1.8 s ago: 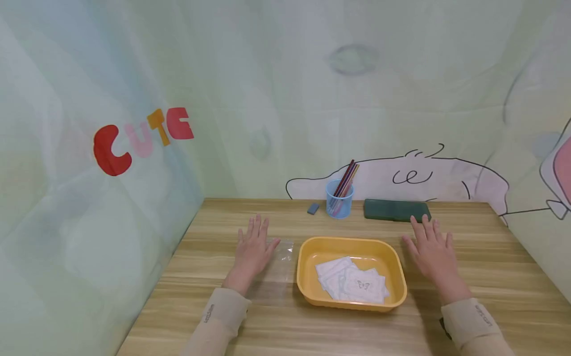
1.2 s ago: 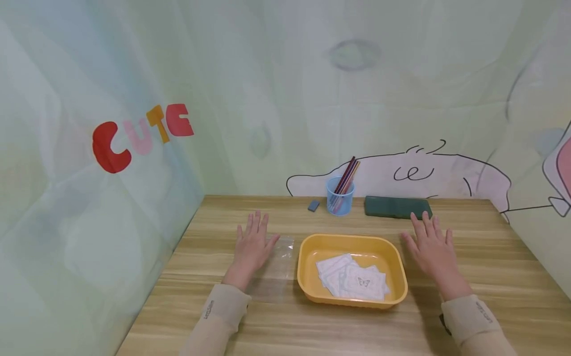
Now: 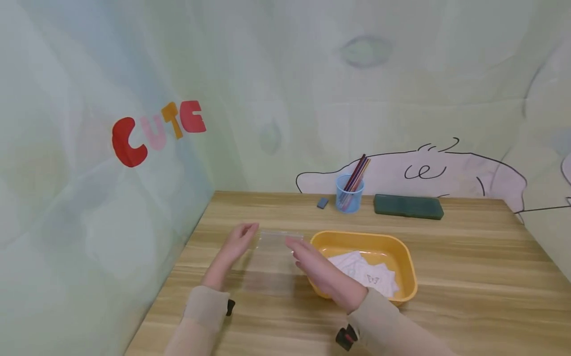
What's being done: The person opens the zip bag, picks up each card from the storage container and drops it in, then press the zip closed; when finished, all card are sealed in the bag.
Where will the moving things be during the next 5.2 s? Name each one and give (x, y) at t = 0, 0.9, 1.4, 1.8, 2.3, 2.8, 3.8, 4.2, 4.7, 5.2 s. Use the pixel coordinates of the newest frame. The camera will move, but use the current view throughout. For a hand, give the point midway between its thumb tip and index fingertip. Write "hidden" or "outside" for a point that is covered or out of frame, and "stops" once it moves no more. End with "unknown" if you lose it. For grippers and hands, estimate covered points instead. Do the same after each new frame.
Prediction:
clear plastic zip bag: (276, 262) (274, 261) (272, 261) (271, 260) (265, 258) (262, 255) (268, 233) (278, 228) (305, 238) (328, 247)
left hand: (246, 223) (244, 240) (244, 241) (243, 242) (240, 244) (242, 243) (248, 231) (249, 219) (276, 219) (307, 236)
right hand: (276, 238) (271, 251) (269, 249) (272, 250) (271, 258) (262, 244) (263, 233) (290, 227) (327, 241) (358, 219)

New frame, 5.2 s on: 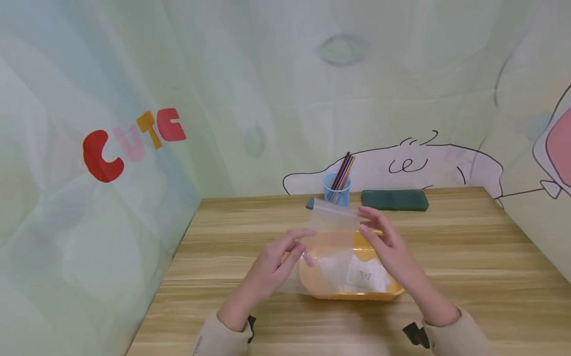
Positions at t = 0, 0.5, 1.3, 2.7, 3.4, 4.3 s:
clear plastic zip bag: (319, 249) (321, 259) (328, 236) (332, 236) (326, 247) (321, 245)
left hand: (297, 240) (300, 242) (291, 223) (327, 246) (324, 254) (308, 254)
right hand: (347, 218) (347, 228) (350, 231) (329, 250) (325, 260) (333, 252)

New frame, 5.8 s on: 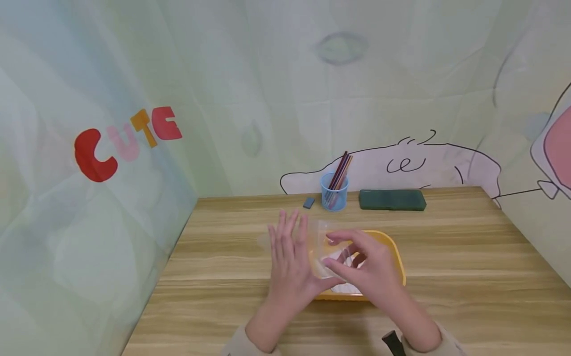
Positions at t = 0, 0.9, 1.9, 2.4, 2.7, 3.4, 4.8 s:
clear plastic zip bag: (302, 245) (306, 249) (278, 241) (272, 247) (269, 250) (269, 251) (274, 250)
white butterfly card: hidden hidden (362, 275) (363, 275) (362, 275) (359, 281) (360, 259)
left hand: (317, 249) (309, 245) (285, 241) (279, 247) (278, 251) (278, 253) (282, 252)
right hand: (317, 248) (309, 248) (354, 263) (361, 274) (360, 272) (356, 269) (360, 238)

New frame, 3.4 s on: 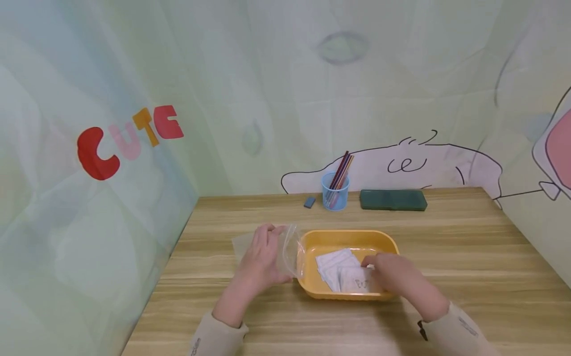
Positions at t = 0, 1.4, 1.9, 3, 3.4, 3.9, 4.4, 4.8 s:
clear plastic zip bag: (269, 250) (275, 249) (277, 249) (284, 252) (286, 252) (286, 252) (285, 251) (280, 250)
white butterfly card: (360, 281) (360, 259) (340, 246) (308, 257) (309, 256) (302, 257) (300, 256) (294, 255)
left hand: (278, 252) (283, 251) (284, 249) (292, 252) (295, 253) (296, 253) (296, 252) (289, 250)
right hand: (356, 269) (360, 238) (351, 226) (312, 233) (310, 230) (305, 237) (295, 249) (324, 248)

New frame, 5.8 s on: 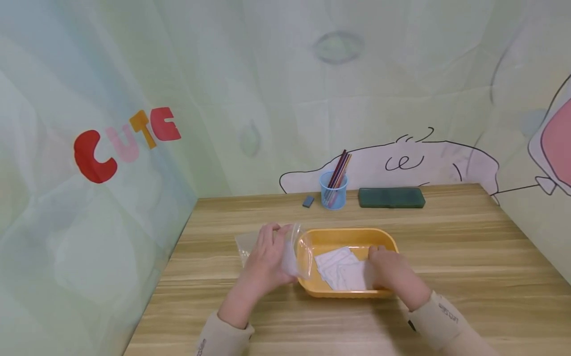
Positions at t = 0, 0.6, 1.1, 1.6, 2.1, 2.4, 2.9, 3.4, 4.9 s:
plain white card: (358, 276) (345, 275) (341, 263) (341, 259) (347, 248) (346, 241) (324, 244) (311, 251) (292, 255)
right hand: (362, 268) (349, 270) (342, 259) (344, 247) (350, 230) (353, 226) (340, 228) (318, 232) (328, 244)

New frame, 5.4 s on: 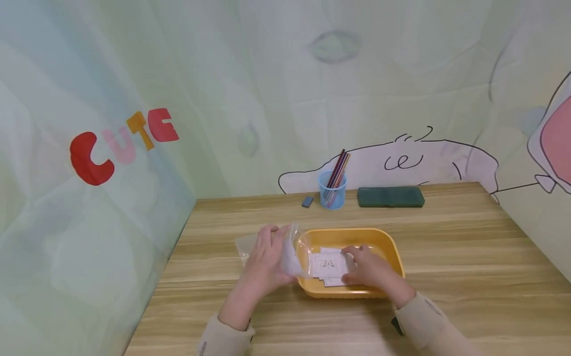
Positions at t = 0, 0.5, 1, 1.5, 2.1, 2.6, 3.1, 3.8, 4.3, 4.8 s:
white butterfly card: (328, 264) (328, 264) (328, 269) (328, 272) (327, 266) (330, 257) (338, 246) (332, 242) (316, 248) (304, 253)
right hand: (330, 264) (331, 265) (333, 269) (334, 267) (336, 260) (336, 254) (341, 234) (340, 228) (323, 236) (309, 239)

